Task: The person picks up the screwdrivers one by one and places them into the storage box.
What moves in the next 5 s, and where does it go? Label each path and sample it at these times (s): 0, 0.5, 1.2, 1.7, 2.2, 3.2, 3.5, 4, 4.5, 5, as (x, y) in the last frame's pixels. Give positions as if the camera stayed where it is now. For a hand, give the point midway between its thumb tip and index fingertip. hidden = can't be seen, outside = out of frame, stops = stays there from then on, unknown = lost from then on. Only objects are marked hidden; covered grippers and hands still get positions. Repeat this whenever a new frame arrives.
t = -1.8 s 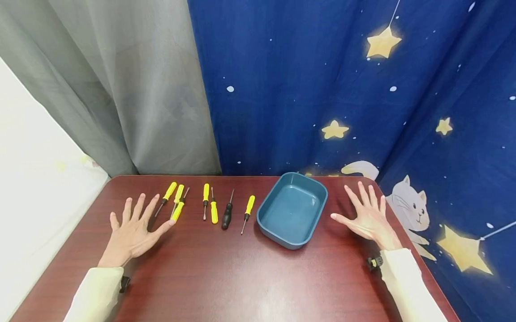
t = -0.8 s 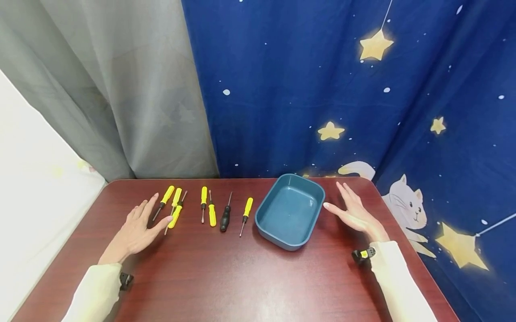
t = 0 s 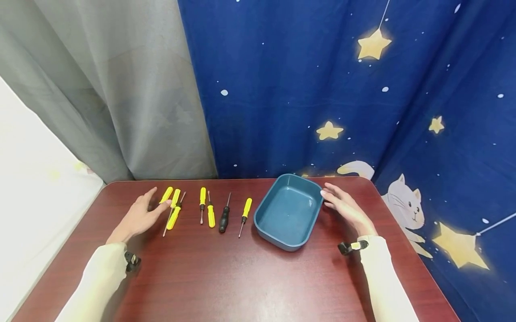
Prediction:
yellow and black handled screwdriver: (164, 199) (164, 199) (164, 199) (165, 198) (164, 198) (166, 194) (174, 191) (185, 189) (198, 188) (206, 189)
left hand: (156, 195) (156, 193) (159, 197) (159, 198) (158, 198) (161, 191) (170, 187) (181, 185) (194, 184) (203, 184)

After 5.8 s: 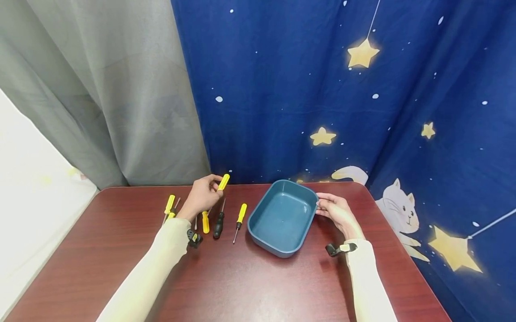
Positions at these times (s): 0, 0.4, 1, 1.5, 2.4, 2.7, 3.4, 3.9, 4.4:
yellow and black handled screwdriver: (218, 191) (230, 193) (243, 193) (255, 193) (271, 194) (276, 197) (287, 199) (291, 204) (295, 208)
left hand: (217, 187) (228, 188) (241, 189) (254, 188) (270, 190) (276, 193) (286, 196) (291, 200) (293, 206)

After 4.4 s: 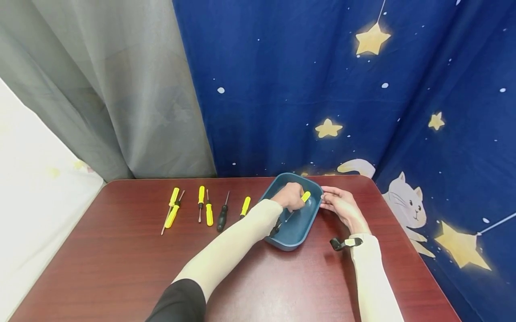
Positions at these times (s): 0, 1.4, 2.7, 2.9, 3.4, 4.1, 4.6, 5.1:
yellow and black handled screwdriver: (300, 203) (308, 208) (308, 211) (307, 213) stops
left hand: (297, 201) (304, 208) (305, 209) (306, 208) (308, 202) (311, 198) (305, 195) (288, 188)

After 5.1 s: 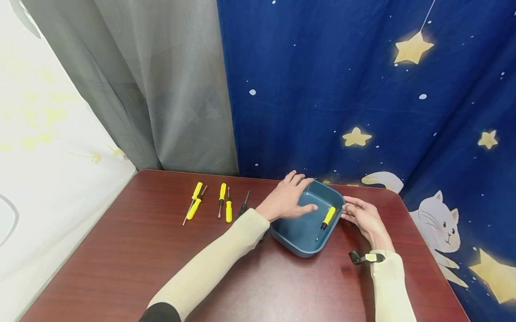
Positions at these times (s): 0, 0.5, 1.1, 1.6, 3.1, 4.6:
left hand: (311, 193) (293, 188) (270, 180) unknown

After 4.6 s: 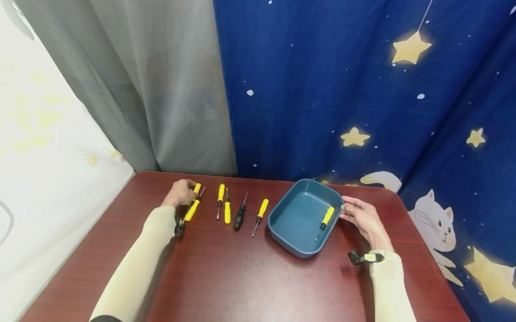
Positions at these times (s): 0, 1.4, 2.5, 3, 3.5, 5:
long yellow-handled screwdriver: (193, 199) (194, 196) (213, 193) (223, 195) (236, 194) (268, 197)
left hand: (190, 191) (192, 182) (212, 179) (223, 180) (235, 180) (271, 183)

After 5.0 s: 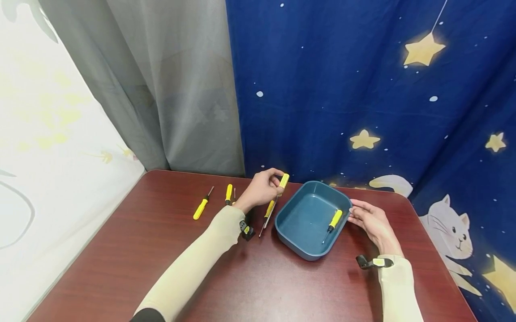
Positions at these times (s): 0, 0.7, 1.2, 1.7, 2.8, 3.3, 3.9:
long yellow-handled screwdriver: (276, 198) (298, 201) (309, 204) (313, 208) (321, 215) (324, 219) (325, 222)
left hand: (279, 183) (301, 187) (312, 190) (317, 194) (327, 203) (329, 207) (328, 213)

